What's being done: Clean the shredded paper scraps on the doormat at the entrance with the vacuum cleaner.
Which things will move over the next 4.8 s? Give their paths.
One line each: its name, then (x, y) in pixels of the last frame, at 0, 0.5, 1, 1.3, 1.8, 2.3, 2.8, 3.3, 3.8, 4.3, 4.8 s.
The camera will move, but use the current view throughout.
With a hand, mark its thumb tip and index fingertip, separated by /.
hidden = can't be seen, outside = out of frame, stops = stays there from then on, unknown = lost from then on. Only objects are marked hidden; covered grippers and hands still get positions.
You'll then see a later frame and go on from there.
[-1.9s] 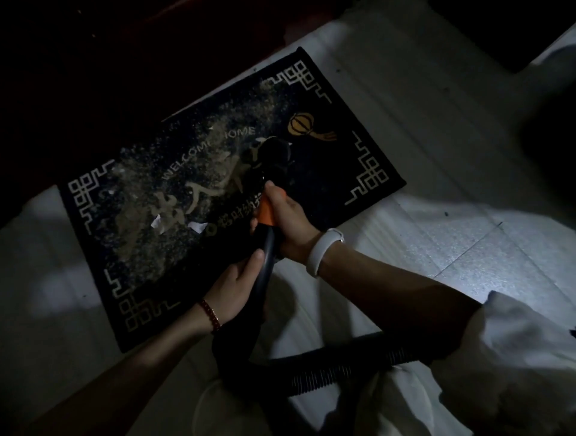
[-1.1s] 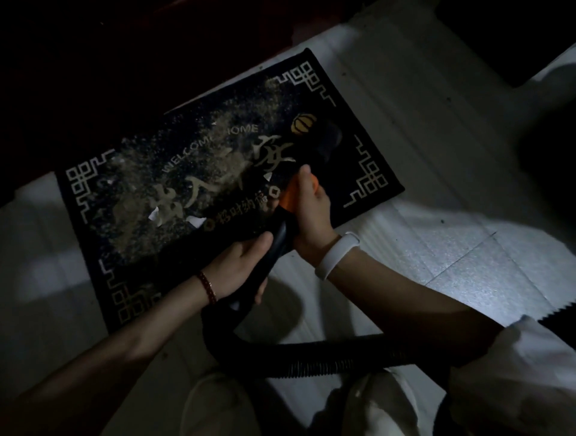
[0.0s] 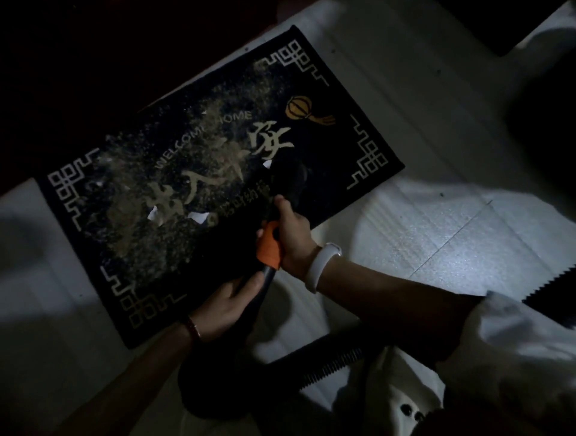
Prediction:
black vacuum hose wand with orange collar and brush nozzle: (268, 252) (275, 242) (303, 234) (283, 241) (259, 231) (288, 133) (282, 134) (276, 122) (270, 131) (292, 156) (306, 157)
left hand: (261, 267)/(270, 276) (270, 257)/(271, 273) (291, 248)/(288, 278) (273, 254)/(270, 289) (247, 246)/(254, 273) (280, 155)/(280, 172) (284, 175)/(286, 178) (275, 154)/(278, 153) (275, 173)/(282, 172) (281, 212)/(274, 216) (262, 251)/(249, 203)
right hand: (274, 196)/(266, 213) (279, 190)/(270, 208) (311, 181)/(298, 200) (297, 184)/(282, 202) (267, 173)/(256, 198) (277, 97)/(275, 112) (272, 114)/(273, 124) (261, 90)/(263, 105) (257, 104)/(260, 117) (279, 137)/(278, 146) (301, 180)/(320, 162)

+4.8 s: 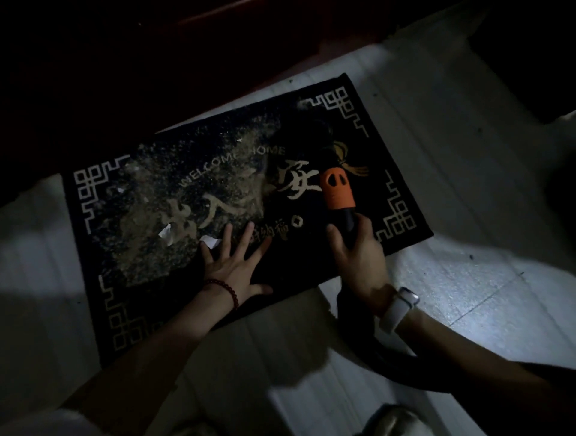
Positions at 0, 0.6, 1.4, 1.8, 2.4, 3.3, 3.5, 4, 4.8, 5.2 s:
black vacuum hose wand with orange collar and brush nozzle: (338, 200) (348, 189) (375, 166) (374, 164) (361, 140) (372, 105) (321, 133) (303, 143) (328, 121) (277, 152)
left hand: (273, 286)/(268, 233) (279, 277)/(271, 224) (279, 278)/(272, 224) (279, 277)/(272, 225) (281, 277)/(273, 225) (278, 277)/(273, 223) (279, 276)/(272, 223) (279, 276)/(273, 222) (285, 271)/(276, 219) (291, 275)/(278, 226)
right hand: (330, 223)/(351, 206) (344, 210)/(350, 218) (365, 184)/(370, 195) (367, 184)/(373, 199) (352, 157)/(355, 169) (360, 121)/(358, 137) (314, 151)/(317, 161) (300, 164)/(307, 174) (321, 136)/(328, 144) (277, 176)/(289, 181)

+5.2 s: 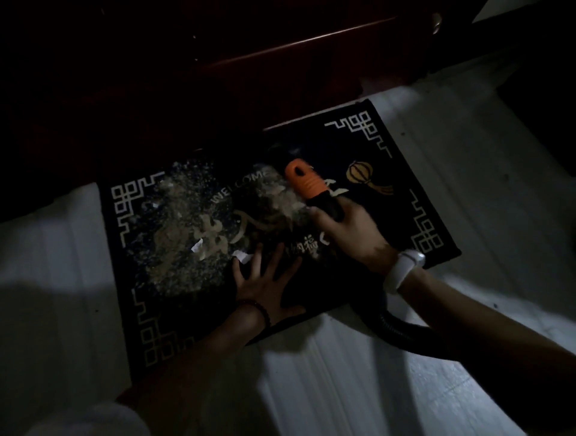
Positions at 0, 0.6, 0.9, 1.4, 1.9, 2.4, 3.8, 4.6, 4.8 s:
black vacuum hose wand with orange collar and brush nozzle: (311, 185) (296, 195) (316, 181) (394, 153) (347, 181) (376, 177) (383, 188) (434, 187) (425, 184)
left hand: (308, 306)/(300, 253) (318, 315)/(309, 264) (315, 319)/(307, 264) (310, 321)/(309, 267) (309, 319)/(310, 267) (308, 319)/(309, 267) (311, 318)/(311, 267) (311, 312)/(310, 261) (310, 308)/(309, 257)
right hand: (308, 207)/(319, 214) (297, 216)/(305, 222) (309, 200)/(313, 206) (385, 166)/(387, 175) (342, 201)/(349, 204) (370, 193)/(372, 201) (373, 204)/(372, 211) (426, 200)/(417, 215) (417, 194)/(408, 211)

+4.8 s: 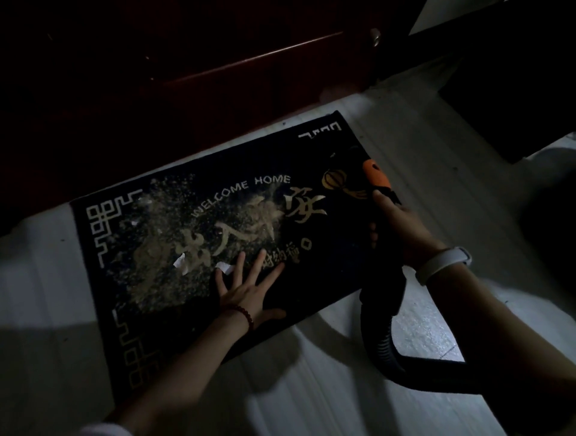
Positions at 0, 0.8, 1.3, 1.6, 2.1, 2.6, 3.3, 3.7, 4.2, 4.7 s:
black vacuum hose wand with orange collar and brush nozzle: (379, 181) (338, 189) (341, 189) (305, 239) (312, 211) (333, 209) (321, 260) (315, 280) (337, 282) (335, 308)
left hand: (287, 309)/(282, 261) (257, 315)/(238, 258) (254, 318)/(236, 261) stops
right hand: (372, 190)/(367, 207) (328, 203)/(337, 206) (334, 205)/(338, 210) (300, 261)/(310, 263) (308, 230)/(324, 210) (321, 210)/(337, 189) (306, 265)/(317, 251) (303, 286)/(313, 268) (324, 290)/(335, 270) (321, 318)/(326, 288)

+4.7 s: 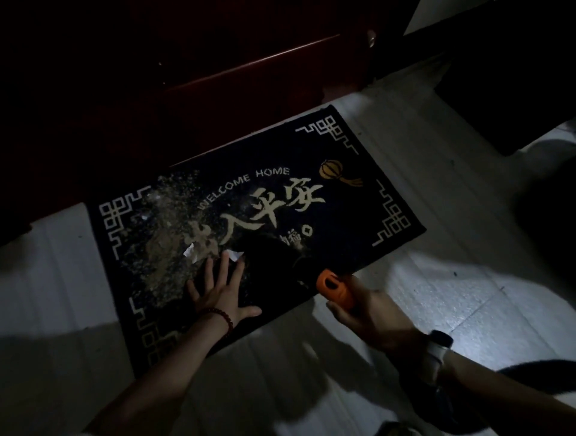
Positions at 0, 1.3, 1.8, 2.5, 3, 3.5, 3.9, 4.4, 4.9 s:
black vacuum hose wand with orange collar and brush nozzle: (337, 292) (378, 307) (387, 280) (377, 346) (375, 363) (386, 327) (369, 298) (341, 323) (353, 308)
left hand: (260, 306)/(242, 254) (261, 307)/(242, 254) (261, 306)/(242, 254) (260, 306)/(242, 254) (262, 306)/(243, 254) (263, 305)/(244, 254) (253, 312)/(233, 253) (248, 313)/(231, 253) (248, 311)/(222, 252)
right hand: (325, 302)/(329, 274) (339, 299)/(331, 268) (345, 254)/(349, 232) (334, 324)/(325, 297) (332, 344)/(321, 313) (343, 293)/(342, 269) (324, 266)/(328, 242) (288, 305)/(284, 283) (300, 292)/(294, 272)

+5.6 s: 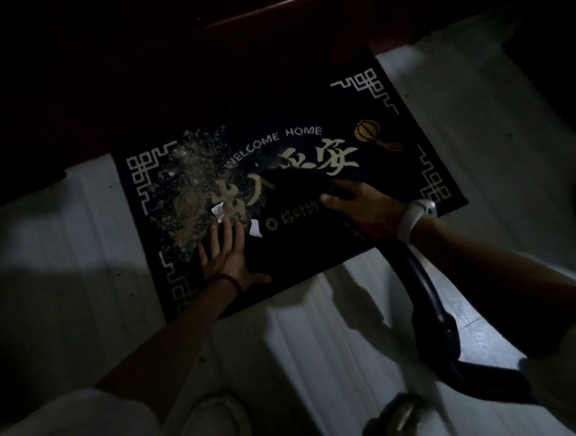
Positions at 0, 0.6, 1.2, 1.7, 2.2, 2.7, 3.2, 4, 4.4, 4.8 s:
black vacuum hose wand with orange collar and brush nozzle: (373, 229) (360, 258) (348, 265) (342, 240) (364, 225) (349, 264) (354, 227) (329, 248) (326, 244) (337, 205)
left hand: (270, 277)/(236, 219) (272, 277)/(233, 220) (268, 284)/(220, 232) stops
right hand: (318, 196)/(318, 187) (304, 228)/(299, 211) (291, 255)/(285, 219) (287, 225)/(283, 193) (312, 199)/(313, 179) (302, 249)/(301, 211) (345, 237)/(355, 203) (324, 257)/(334, 228) (320, 252)/(331, 226) (326, 212)/(344, 197)

